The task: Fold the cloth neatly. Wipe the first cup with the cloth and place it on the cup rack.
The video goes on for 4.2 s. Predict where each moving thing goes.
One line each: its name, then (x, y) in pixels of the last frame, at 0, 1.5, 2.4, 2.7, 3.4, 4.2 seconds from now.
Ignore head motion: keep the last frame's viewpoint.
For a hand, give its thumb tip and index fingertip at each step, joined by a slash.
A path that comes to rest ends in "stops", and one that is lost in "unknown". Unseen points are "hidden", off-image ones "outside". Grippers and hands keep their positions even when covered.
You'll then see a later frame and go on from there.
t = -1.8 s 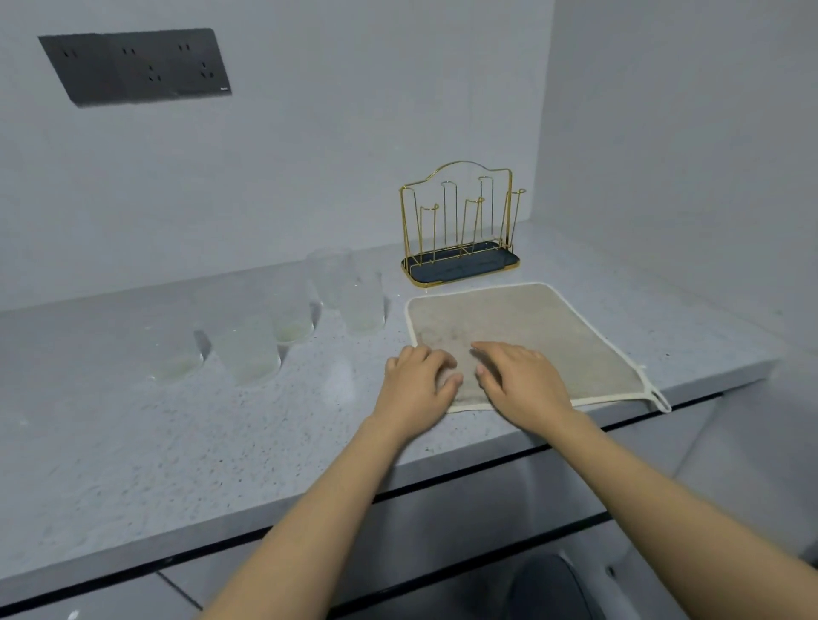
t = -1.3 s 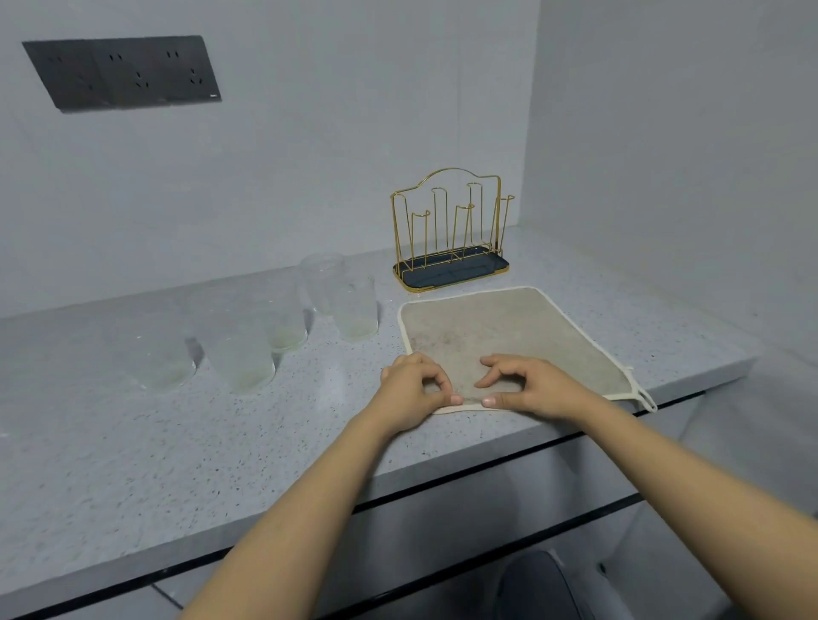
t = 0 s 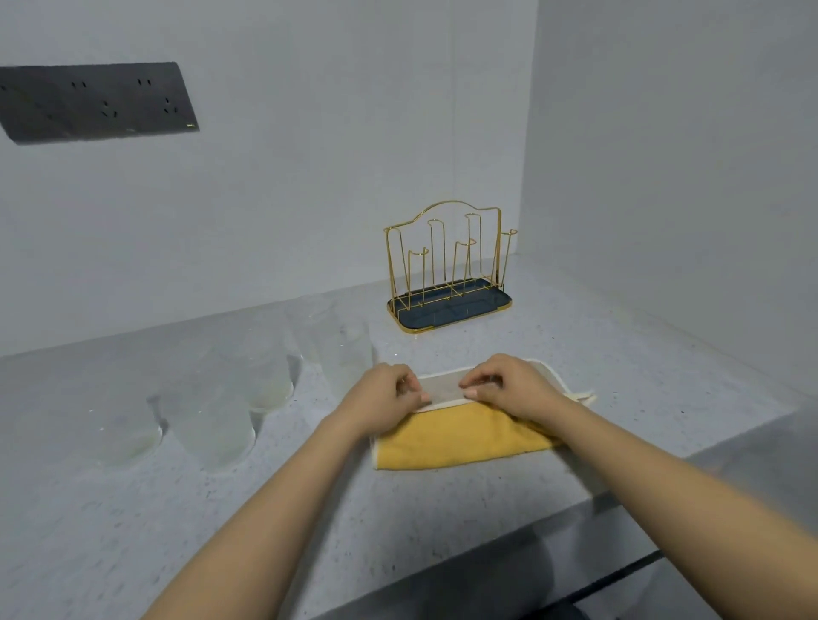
yellow and grey cloth: (467, 426) (467, 409) (394, 407) (385, 399) (380, 392) (351, 368)
clear embossed glass cup: (348, 358) (348, 358) (348, 352) (348, 357) (365, 347) (334, 329)
left hand: (429, 394)/(418, 392) (426, 350)/(419, 356) (372, 346)/(318, 326) (356, 333)/(323, 322) (347, 306)/(361, 317) (345, 300)/(334, 303)
right hand: (464, 390)/(459, 384) (443, 364)/(457, 371) (392, 328)/(387, 339) (378, 329)/(376, 327) (385, 332)/(383, 327) (359, 297)/(341, 302)

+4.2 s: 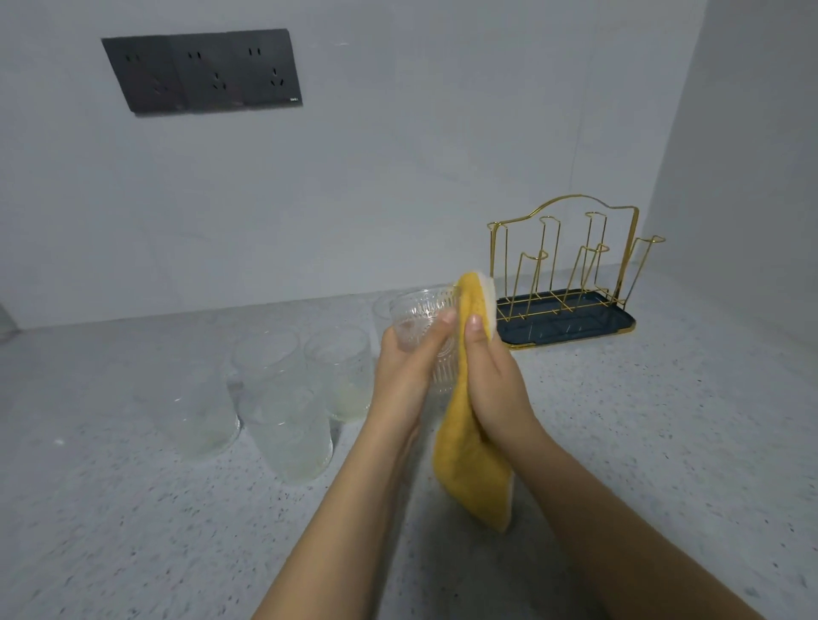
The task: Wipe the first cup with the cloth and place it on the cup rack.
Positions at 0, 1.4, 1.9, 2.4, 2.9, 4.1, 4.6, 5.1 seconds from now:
yellow and grey cloth: (470, 412) (472, 440) (490, 443) (508, 439) (501, 437) (561, 487) (517, 468) (527, 472)
clear embossed glass cup: (428, 339) (437, 352) (456, 357) (466, 358) (459, 354) (492, 407) (508, 382) (510, 380)
left hand: (454, 312)/(434, 311) (453, 306)/(435, 313) (459, 321)/(429, 312) (491, 322)/(470, 323) (481, 336)/(462, 327) (515, 390)/(515, 394) (489, 339)/(490, 350) (506, 354)/(495, 338)
right hand: (473, 310)/(446, 312) (479, 345)/(461, 340) (505, 332)/(472, 341) (518, 324)/(481, 334) (516, 324)/(479, 331) (524, 434)/(487, 397) (518, 435)/(481, 380) (524, 425)/(485, 391)

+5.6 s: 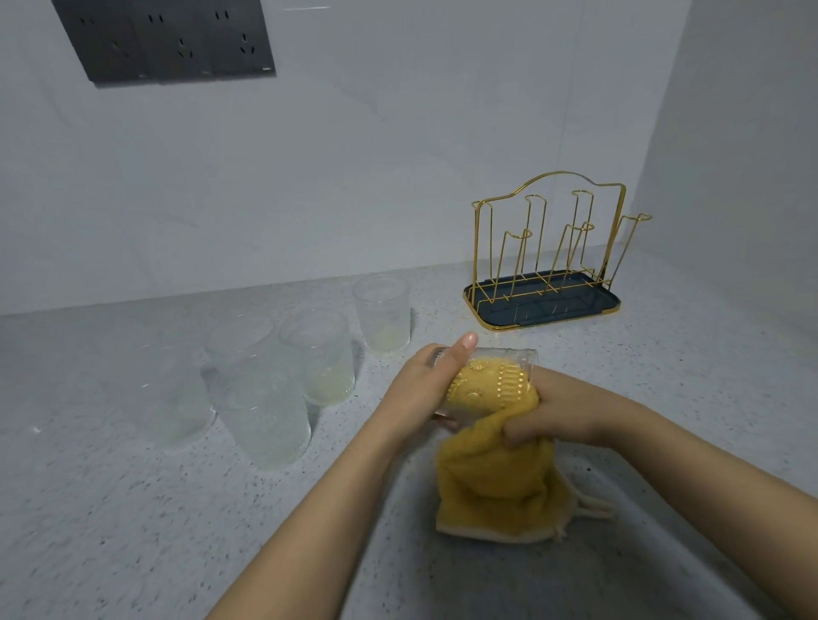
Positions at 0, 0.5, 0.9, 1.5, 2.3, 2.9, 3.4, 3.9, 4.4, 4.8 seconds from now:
yellow and grey cloth: (498, 463) (495, 464) (501, 466) (503, 480) (508, 484) (507, 462) (514, 468) (533, 464) (541, 344) (487, 389)
clear embossed glass cup: (483, 381) (483, 384) (490, 368) (497, 379) (491, 386) (497, 376) (494, 379) (495, 380) (468, 370) (434, 341)
left hand: (475, 328)/(474, 357) (479, 322)/(476, 348) (471, 325)/(478, 343) (482, 324)/(482, 346) (488, 326)/(483, 343) (490, 322)/(488, 343) (493, 320)/(489, 348) (488, 330)/(504, 364) (481, 331)/(495, 338) (438, 309)/(451, 319)
right hand: (490, 446)/(475, 413) (481, 445)/(477, 426) (497, 443)/(491, 419) (497, 449)/(501, 424) (495, 449)/(483, 413) (478, 414)/(459, 388) (471, 427)/(451, 397) (492, 451)/(470, 406) (533, 321)/(522, 293) (488, 351)/(462, 341)

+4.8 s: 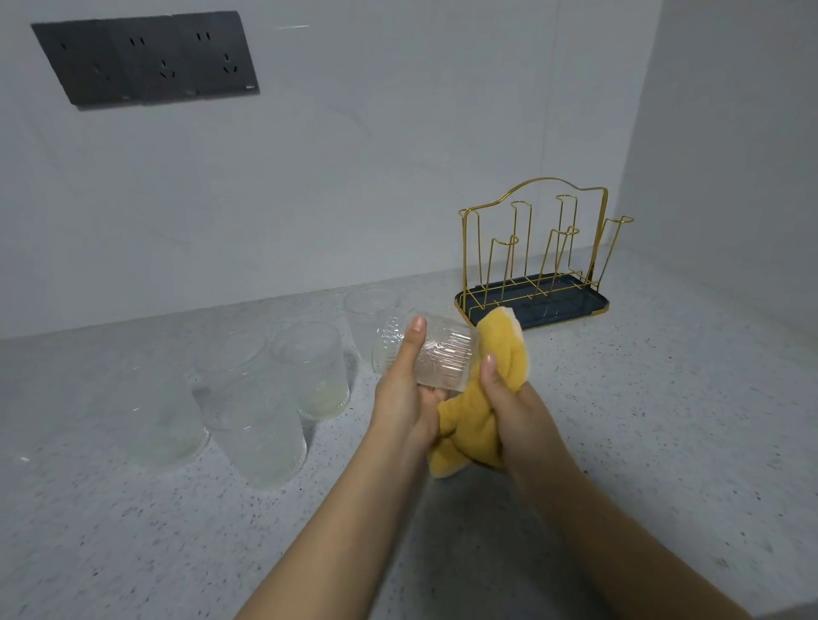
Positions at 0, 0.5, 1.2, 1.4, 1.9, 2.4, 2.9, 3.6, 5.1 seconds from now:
yellow and grey cloth: (481, 396) (489, 367) (482, 411) (500, 400) (517, 444) (521, 421) (523, 419) (537, 412) (539, 380)
clear embossed glass cup: (427, 350) (435, 342) (442, 348) (455, 385) (484, 413) (499, 380) (499, 381) (509, 369) (473, 261)
left hand: (429, 319)/(443, 328) (436, 317)/(448, 320) (459, 334)/(421, 331) (489, 373)/(460, 341) (499, 363)/(503, 383) (477, 355)/(505, 365) (469, 354)/(497, 375) (510, 368)/(503, 365) (443, 230)/(448, 253)
right hand: (480, 359)/(454, 350) (482, 360)/(452, 360) (511, 343)/(462, 372) (533, 327)/(505, 333) (545, 323)/(533, 383) (568, 320)/(550, 366) (570, 320)/(551, 364) (599, 313)/(574, 360) (591, 261)/(560, 282)

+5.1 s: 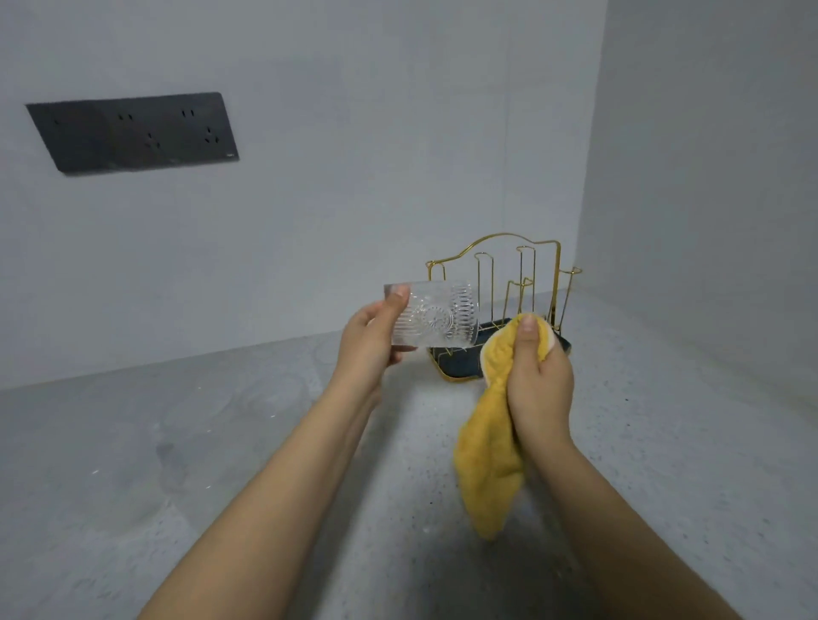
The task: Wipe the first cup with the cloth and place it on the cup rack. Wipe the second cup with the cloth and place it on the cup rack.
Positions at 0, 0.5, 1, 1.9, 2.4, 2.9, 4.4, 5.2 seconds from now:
yellow and grey cloth: (493, 428) (457, 399) (456, 394) (454, 379) (453, 384) (451, 401) (433, 427) (426, 464)
clear embossed glass cup: (432, 314) (419, 232) (428, 242) (432, 289) (436, 290) (436, 287) (430, 294) (430, 294)
clear embossed glass cup: (331, 367) (331, 367) (331, 367) (331, 367) (331, 367) (331, 367) (390, 419) (389, 428)
left hand: (402, 287)/(409, 307) (420, 199)/(386, 192) (438, 219)/(414, 200) (447, 252)/(448, 251) (439, 252)/(452, 255) (434, 247)/(445, 256) (401, 388)/(352, 372) (384, 382)/(391, 387)
right hand: (533, 316)/(510, 334) (482, 318)/(469, 341) (474, 334)/(471, 351) (468, 339)/(459, 370) (472, 342)/(459, 369) (456, 347)/(454, 377) (430, 347)/(414, 367) (413, 383)/(402, 412)

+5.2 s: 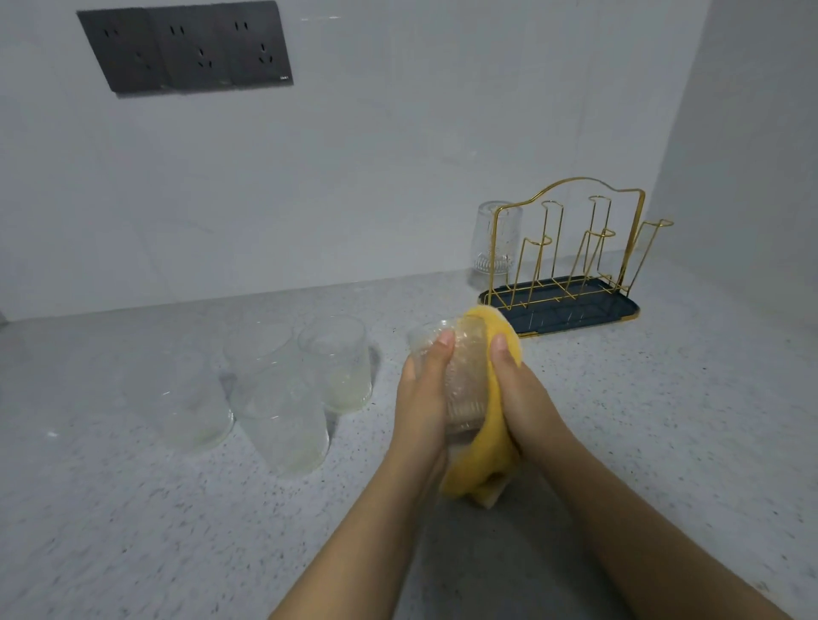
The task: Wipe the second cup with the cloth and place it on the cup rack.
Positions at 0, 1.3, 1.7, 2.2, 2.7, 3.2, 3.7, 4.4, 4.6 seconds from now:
yellow and grey cloth: (492, 415) (487, 420) (485, 418) (495, 432) (507, 435) (509, 435) (492, 437) (496, 436) (480, 433)
clear embossed glass cup: (452, 376) (461, 353) (457, 350) (467, 349) (475, 358) (475, 360) (464, 354) (464, 356) (457, 346)
left hand: (458, 326)/(455, 335) (488, 344)/(459, 336) (436, 328)/(452, 324) (449, 324)/(460, 321) (489, 332)/(478, 327) (486, 336)/(478, 331) (488, 337)/(474, 334) (477, 331)/(478, 331) (444, 322)/(455, 321)
right hand: (486, 331)/(464, 362) (509, 322)/(486, 330) (504, 326)/(486, 330) (512, 318)/(484, 334) (518, 315)/(481, 331) (521, 315)/(488, 332) (508, 324)/(481, 332) (513, 317)/(484, 336) (507, 323)/(479, 336)

